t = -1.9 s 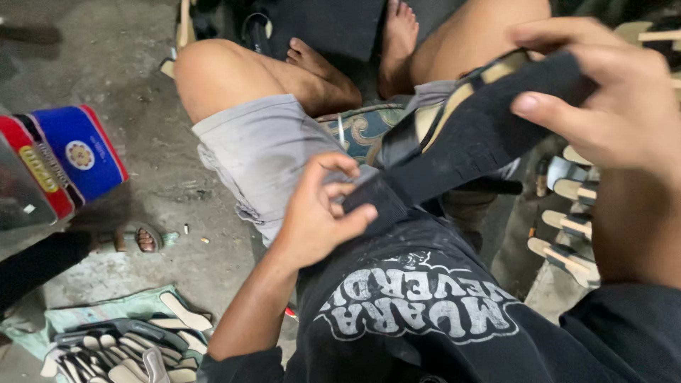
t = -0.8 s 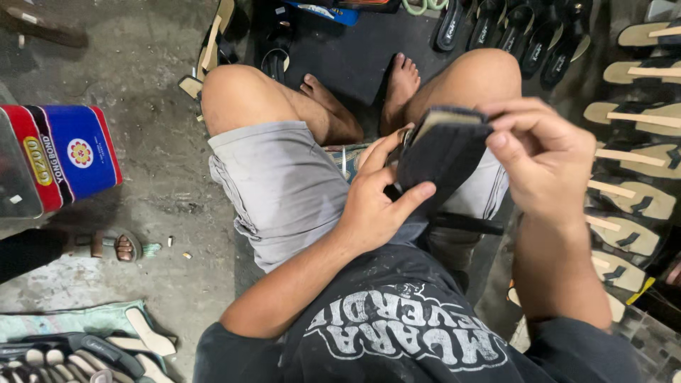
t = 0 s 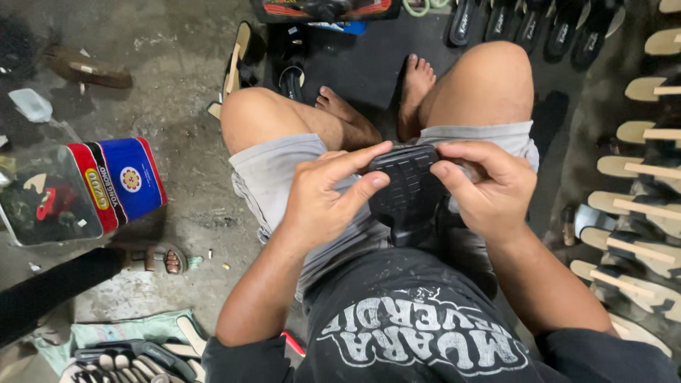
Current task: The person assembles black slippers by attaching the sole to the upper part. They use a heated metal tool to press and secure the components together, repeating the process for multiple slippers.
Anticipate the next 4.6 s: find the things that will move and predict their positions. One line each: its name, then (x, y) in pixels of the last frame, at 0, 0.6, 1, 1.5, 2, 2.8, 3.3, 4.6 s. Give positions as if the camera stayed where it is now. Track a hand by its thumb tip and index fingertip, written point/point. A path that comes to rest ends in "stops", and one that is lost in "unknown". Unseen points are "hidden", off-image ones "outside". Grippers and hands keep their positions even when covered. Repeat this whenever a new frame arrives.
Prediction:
black slipper with gold ornament and sole: (410, 191) (395, 173) (388, 153) (394, 155) (424, 167) (457, 182) (516, 234) (402, 212)
left hand: (387, 180)/(387, 145) (296, 141)/(287, 111) (401, 187)/(391, 153) (437, 174)/(438, 160) (455, 180)/(437, 169) (481, 209)/(495, 177) (461, 268)/(463, 236) (394, 234)/(386, 196)
right hand: (437, 164)/(446, 147) (454, 199)/(464, 151) (443, 165)/(453, 136) (446, 169)/(454, 147) (472, 182)/(471, 155) (525, 191)/(517, 160) (499, 278)/(499, 239) (432, 226)/(431, 195)

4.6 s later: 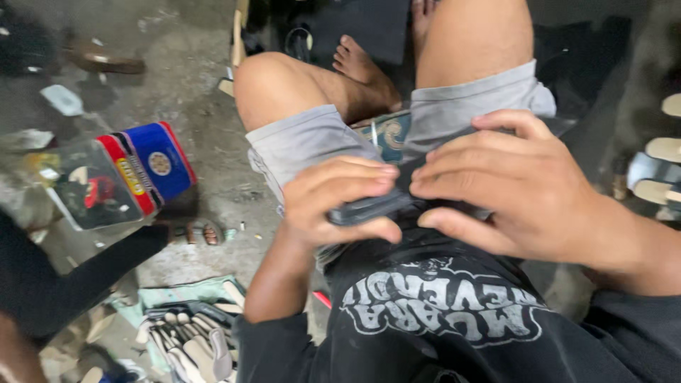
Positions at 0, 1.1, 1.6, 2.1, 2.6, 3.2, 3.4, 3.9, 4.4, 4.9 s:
black slipper with gold ornament and sole: (394, 197) (397, 119) (390, 150) (387, 162) (347, 178) (381, 180) (379, 184) (377, 174) (365, 180) (372, 178)
black-handled hammer: (478, 185) (478, 185) (478, 185) (478, 185) (456, 180) (558, 208) (510, 221) (495, 231) (494, 187) (487, 185)
left hand: (387, 221)/(375, 180) (381, 185)/(373, 127) (371, 146)/(378, 144) (349, 135)/(352, 122) (356, 179)/(296, 86) (396, 210)/(340, 125) (397, 239)/(340, 129) (401, 220)/(346, 134) (384, 203)/(308, 128) (389, 211)/(318, 109)
right hand: (428, 208)/(423, 175) (436, 166)/(427, 135) (432, 175)/(427, 147) (426, 178)/(425, 151) (442, 211)/(418, 168) (486, 222)/(478, 196) (445, 233)/(447, 217) (415, 223)/(422, 217) (431, 210)/(435, 200) (423, 206)/(428, 194)

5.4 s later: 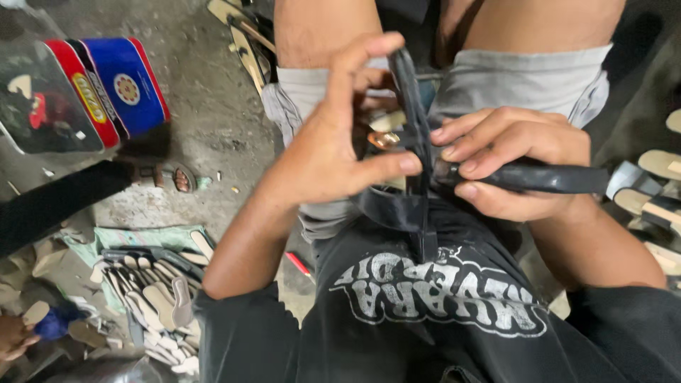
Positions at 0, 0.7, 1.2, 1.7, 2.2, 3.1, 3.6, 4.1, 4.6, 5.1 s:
black slipper with gold ornament and sole: (410, 154) (426, 176) (421, 181) (426, 154) (441, 176) (443, 162) (417, 190) (426, 182) (443, 153) (437, 141)
black-handled hammer: (527, 178) (593, 172) (588, 176) (591, 168) (596, 179) (566, 186) (514, 228) (539, 220) (545, 249) (532, 218)
left hand: (418, 174)/(384, 47) (432, 203)/(426, 93) (434, 207)/(426, 113) (438, 167)/(433, 97) (449, 188)/(449, 160) (449, 208)/(481, 109) (429, 239)/(457, 204) (440, 241)/(463, 184) (431, 173)/(365, 82) (437, 195)/(421, 65)
right hand: (458, 186)/(471, 171) (502, 211)/(502, 195) (492, 207)/(500, 191) (483, 173)/(504, 154) (504, 200)/(520, 182) (489, 202)/(499, 190) (462, 240)/(469, 230) (478, 248)/(477, 226) (477, 211)/(495, 191) (474, 221)/(477, 204)

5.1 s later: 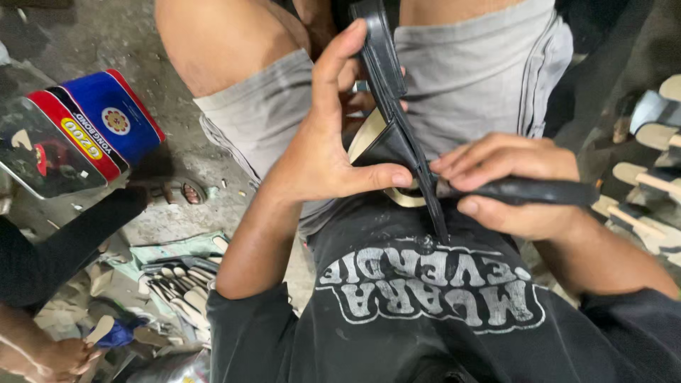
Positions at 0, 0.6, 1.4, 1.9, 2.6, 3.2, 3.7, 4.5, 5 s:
black slipper with gold ornament and sole: (394, 122) (409, 134) (439, 146) (416, 121) outside (422, 75) (423, 51) (438, 61) outside
black-handled hammer: (521, 193) (534, 183) (575, 161) (505, 188) (505, 141) stops
left hand: (411, 182)/(350, 38) (416, 202)/(373, 34) (428, 188)/(412, 84) (438, 184)/(392, 24) (341, 42)/outside (368, 52)/outside outside outside (115, 34)/(76, 19)
right hand: (460, 203)/(460, 183) (454, 198)/(453, 179) (480, 196)/(478, 173) (481, 176)/(460, 128) (523, 94)/(507, 59) (477, 103)/(465, 98) (466, 103)/(453, 100) (581, 57)/(555, 44) outside

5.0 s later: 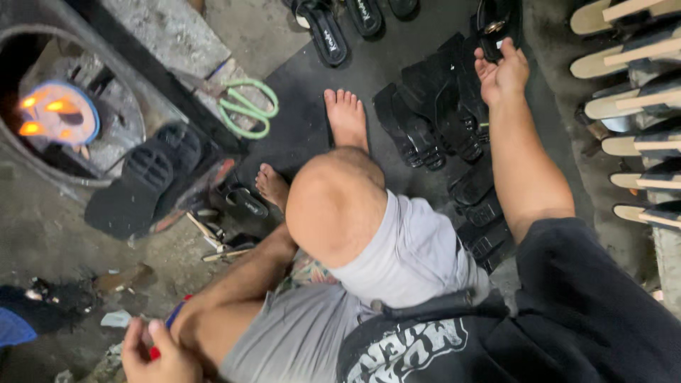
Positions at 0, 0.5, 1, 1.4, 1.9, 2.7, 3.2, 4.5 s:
black slipper with gold ornament and sole: (495, 21) outside outside outside outside outside outside hidden
black rubber sole: (130, 191) (130, 191) (130, 191) (167, 167) (171, 163) (92, 114) (119, 125) (298, 219)
left hand: (159, 324)/(137, 325) (154, 309)/(132, 312) (189, 254)/(153, 243) (196, 202)/(123, 158) (194, 193)/(128, 156) (117, 182)/(48, 181) (152, 186)/(113, 189) (187, 327)/(143, 299)
right hand: (508, 27)/(500, 30) outside (443, 9)/(441, 5) (208, 137)/(181, 105) (204, 158)/(146, 137) (156, 102)/(123, 58) (166, 124)/(119, 77) (326, 206)/(298, 202)

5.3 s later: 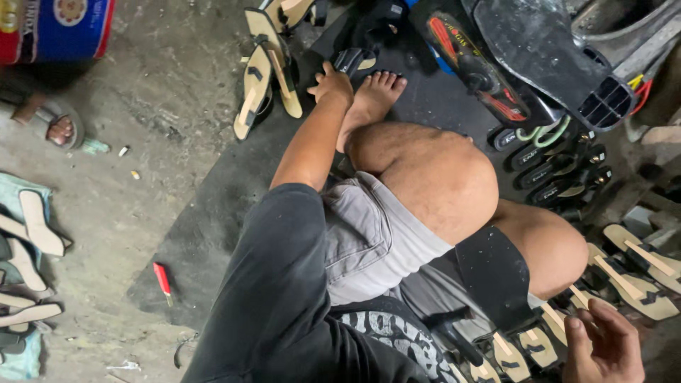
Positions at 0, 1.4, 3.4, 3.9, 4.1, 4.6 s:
black slipper upper with tan underside: (253, 90) (240, 62) outside (653, 119) (602, 224) (557, 274)
black slipper upper with white sticker: (275, 59) (266, 58) (256, 77) stops
left hand: (348, 89)/(341, 75) (252, 112)/(222, 97) (565, 174)/(556, 129) (622, 127)/(601, 82) (567, 290)/(584, 231) (552, 368)/(552, 308)
right hand: (574, 321)/(593, 318) (592, 320)/(613, 316) outside outside outside (543, 368)/(556, 359)

